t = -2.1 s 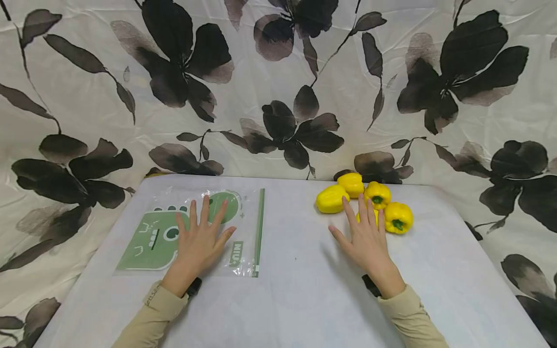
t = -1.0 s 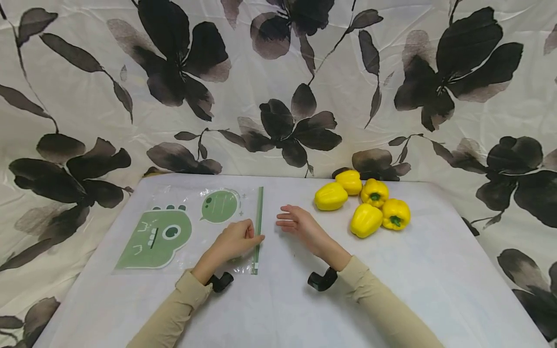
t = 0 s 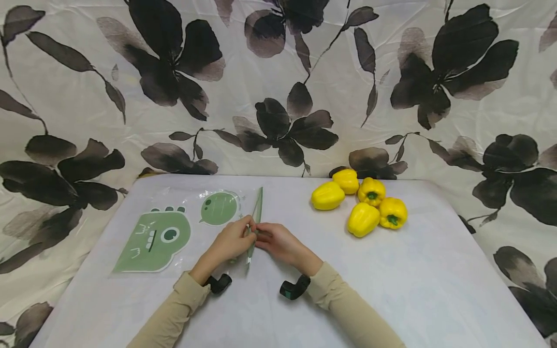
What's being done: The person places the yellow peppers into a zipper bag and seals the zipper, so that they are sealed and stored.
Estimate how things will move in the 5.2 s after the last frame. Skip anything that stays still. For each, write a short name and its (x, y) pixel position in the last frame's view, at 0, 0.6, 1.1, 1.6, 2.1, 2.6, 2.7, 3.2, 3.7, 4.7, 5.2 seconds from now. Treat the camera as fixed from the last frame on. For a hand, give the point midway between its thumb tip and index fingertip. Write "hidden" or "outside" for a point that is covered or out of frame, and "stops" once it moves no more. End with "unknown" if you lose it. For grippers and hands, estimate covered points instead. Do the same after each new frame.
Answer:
yellow bell pepper: (327, 196) (327, 196) (327, 196) (327, 196) (327, 196) (326, 195) (325, 195) (322, 199) (321, 201) (306, 185) (266, 201)
left hand: (247, 233) (242, 248) (239, 251) (240, 244) stops
right hand: (247, 227) (248, 229) (248, 231) (248, 230) (276, 201) (317, 187) (316, 190) (318, 197) (316, 200) (303, 186) (262, 200)

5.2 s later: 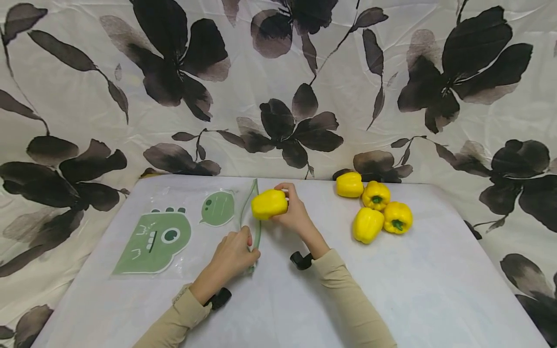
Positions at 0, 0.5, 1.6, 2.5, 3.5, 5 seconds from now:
yellow bell pepper: (270, 204) (258, 205) (248, 204) stops
yellow bell pepper: (368, 224) (368, 224) (368, 224) (368, 224) (368, 224) (350, 216)
right hand: (266, 202) (256, 204) (250, 206) (249, 206) (351, 201) (341, 212)

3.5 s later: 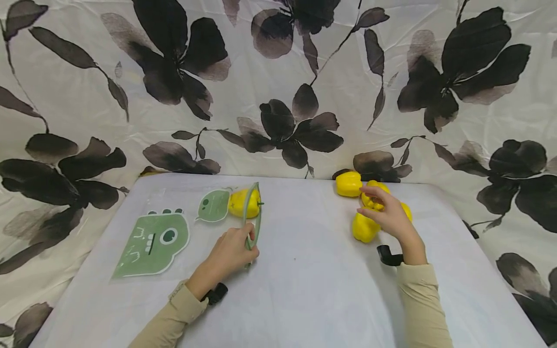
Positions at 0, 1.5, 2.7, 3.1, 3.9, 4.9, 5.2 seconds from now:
yellow bell pepper: (366, 225) (349, 214) (262, 218) (258, 223) (249, 224) (243, 224) (243, 224)
right hand: (349, 199) (340, 210) (255, 218) (252, 222) (254, 224) (248, 205) (249, 204)

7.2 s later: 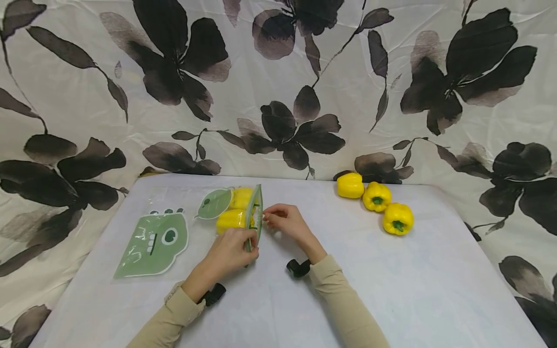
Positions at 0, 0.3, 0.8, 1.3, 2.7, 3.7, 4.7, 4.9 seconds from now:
yellow bell pepper: (350, 186) (350, 186) (349, 185) (346, 189) (262, 202) (251, 204) stops
right hand: (259, 214) (301, 186) (343, 181) (338, 187) (256, 201) (246, 202) (250, 201) (251, 203)

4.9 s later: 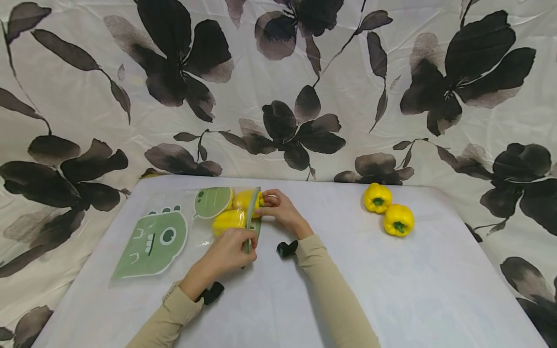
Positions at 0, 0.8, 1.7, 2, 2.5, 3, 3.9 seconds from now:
yellow bell pepper: (399, 220) (399, 220) (398, 219) (398, 219) (402, 202) (362, 179) (266, 224)
right hand: (252, 202) (261, 199) (389, 212) (390, 218) (394, 202) (353, 178) (265, 221)

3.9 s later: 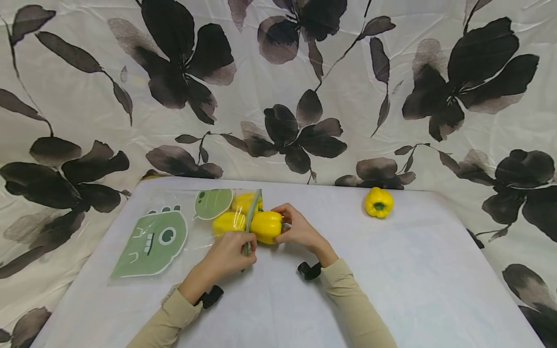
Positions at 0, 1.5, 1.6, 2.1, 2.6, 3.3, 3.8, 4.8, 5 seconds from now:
yellow bell pepper: (266, 227) (239, 226) (236, 226) (232, 225) stops
yellow bell pepper: (379, 203) (379, 203) (379, 203) (379, 203) (379, 203) (379, 203) (377, 200) (367, 190) (349, 183)
right hand: (265, 224) (247, 234) (245, 236) (260, 213) (254, 210) (274, 203) (369, 185) (361, 187) (345, 179)

